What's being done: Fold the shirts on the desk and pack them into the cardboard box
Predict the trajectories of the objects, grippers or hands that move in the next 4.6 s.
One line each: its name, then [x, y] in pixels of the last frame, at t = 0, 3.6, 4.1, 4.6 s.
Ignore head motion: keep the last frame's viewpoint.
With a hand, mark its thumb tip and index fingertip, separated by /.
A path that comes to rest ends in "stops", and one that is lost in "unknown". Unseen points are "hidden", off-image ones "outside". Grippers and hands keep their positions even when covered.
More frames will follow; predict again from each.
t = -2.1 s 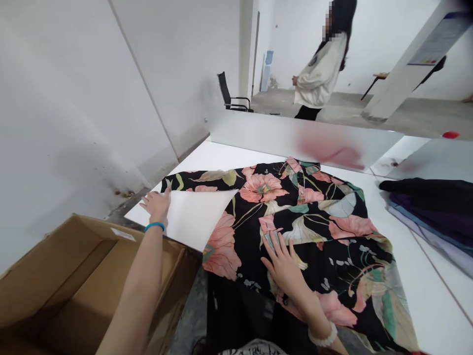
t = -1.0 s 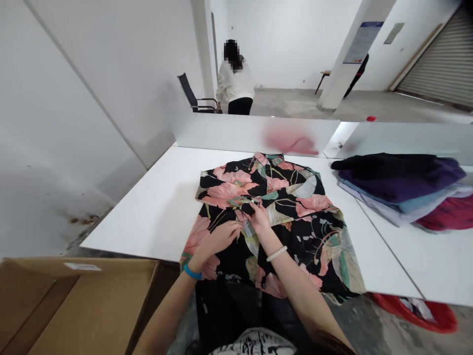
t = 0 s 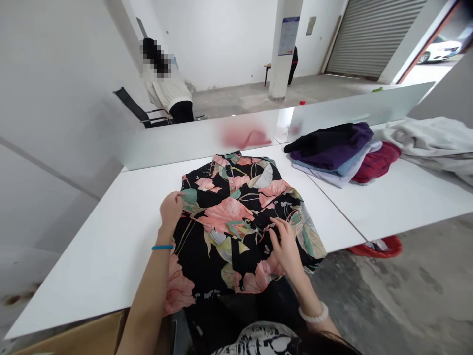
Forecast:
black floral shirt: [238, 222] [235, 203] [234, 194] [234, 195]
left hand: [192, 196]/[190, 190] [175, 190]/[182, 191] [237, 199]/[234, 191] [194, 203]/[186, 196]
right hand: [268, 228]/[267, 217] [300, 168]/[294, 174] [236, 199]/[233, 192] unknown

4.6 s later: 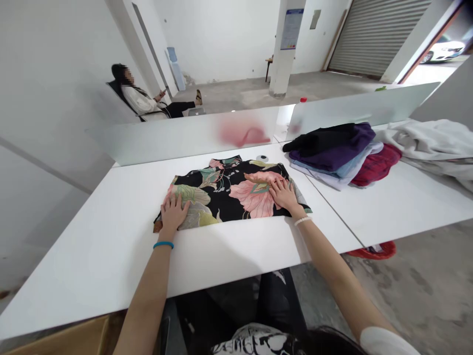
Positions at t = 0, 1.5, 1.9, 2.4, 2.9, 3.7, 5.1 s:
black floral shirt: [229, 195] [234, 230] [232, 226] [225, 229] [223, 229] [227, 230] [206, 226]
left hand: [187, 203]/[179, 195] [223, 197]/[223, 184] [223, 195]/[217, 186] [194, 192]/[188, 187] [239, 232]/[238, 217] [275, 257]/[279, 243] [144, 258]/[164, 243]

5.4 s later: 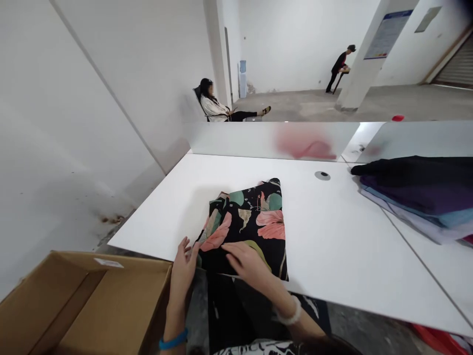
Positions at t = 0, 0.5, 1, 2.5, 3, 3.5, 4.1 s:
black floral shirt: [245, 230] [247, 232] [226, 254] [98, 351] [98, 351] hidden hidden
left hand: [196, 244]/[191, 237] [218, 237]/[217, 239] [187, 254]/[198, 243] outside [194, 255]/[203, 250] [274, 263]/[283, 260] [280, 264]/[286, 258]
right hand: [230, 257]/[222, 247] [280, 248]/[280, 236] [257, 244]/[252, 230] [98, 301]/[103, 291] [224, 250]/[219, 248] [338, 268]/[331, 266] [429, 192]/[418, 189]

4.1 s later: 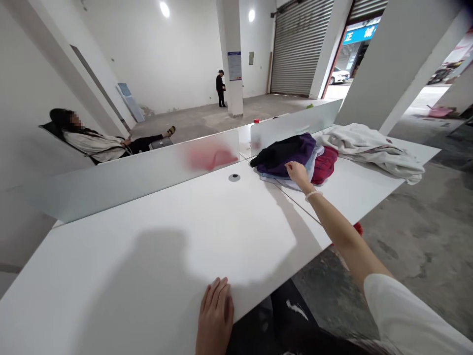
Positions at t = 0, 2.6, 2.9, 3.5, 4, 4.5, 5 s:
red plaid shirt: [324, 165] hidden [266, 241] [269, 232] [245, 243] [241, 251] [216, 245]
left hand: [228, 299]/[231, 286] [228, 298]/[227, 283] [209, 301]/[210, 290] [284, 272]/[279, 261] [174, 251]/[166, 246] [198, 271]/[195, 269] [122, 247]/[111, 233]

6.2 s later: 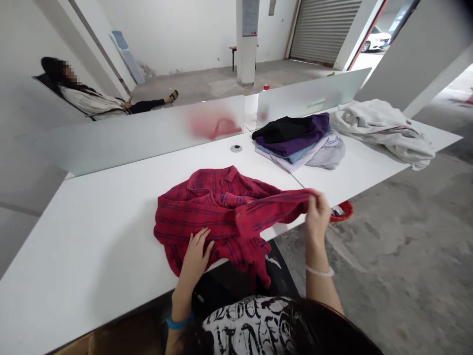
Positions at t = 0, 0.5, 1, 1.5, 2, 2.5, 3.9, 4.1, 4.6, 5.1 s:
red plaid shirt: [214, 219] [215, 217] [216, 218] [211, 224] [214, 233] [216, 256] [216, 219] [215, 219] [208, 220] [208, 221]
left hand: [210, 242]/[211, 230] [235, 236]/[238, 227] [102, 274]/[100, 262] [194, 267]/[191, 261] [187, 256]/[177, 243] [171, 316]/[162, 302] [212, 195]/[205, 185] [213, 197]/[208, 186] [224, 250]/[219, 233] [190, 184]/[193, 178]
right hand: [311, 196]/[305, 190] [305, 224]/[296, 216] [263, 230]/[253, 221] [240, 242]/[233, 236] [246, 240]/[239, 239] [266, 264]/[259, 254] [296, 290]/[296, 287] [297, 287]/[295, 283] [239, 203]/[229, 201] [223, 170]/[216, 163]

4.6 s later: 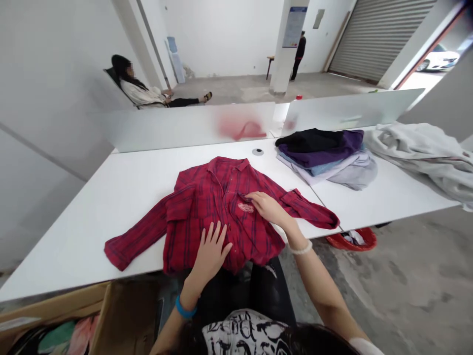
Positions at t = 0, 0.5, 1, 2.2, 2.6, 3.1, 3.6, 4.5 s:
left hand: [230, 244]/[228, 227] [210, 177]/[213, 171] [226, 169]/[227, 171] [232, 190]/[231, 200] [237, 194]/[232, 206] [233, 205]/[227, 210] [222, 206]/[225, 207] [243, 230]/[232, 233]
right hand: [252, 202]/[244, 198] [242, 170]/[236, 161] [234, 166]/[232, 163] [230, 166]/[230, 167] stops

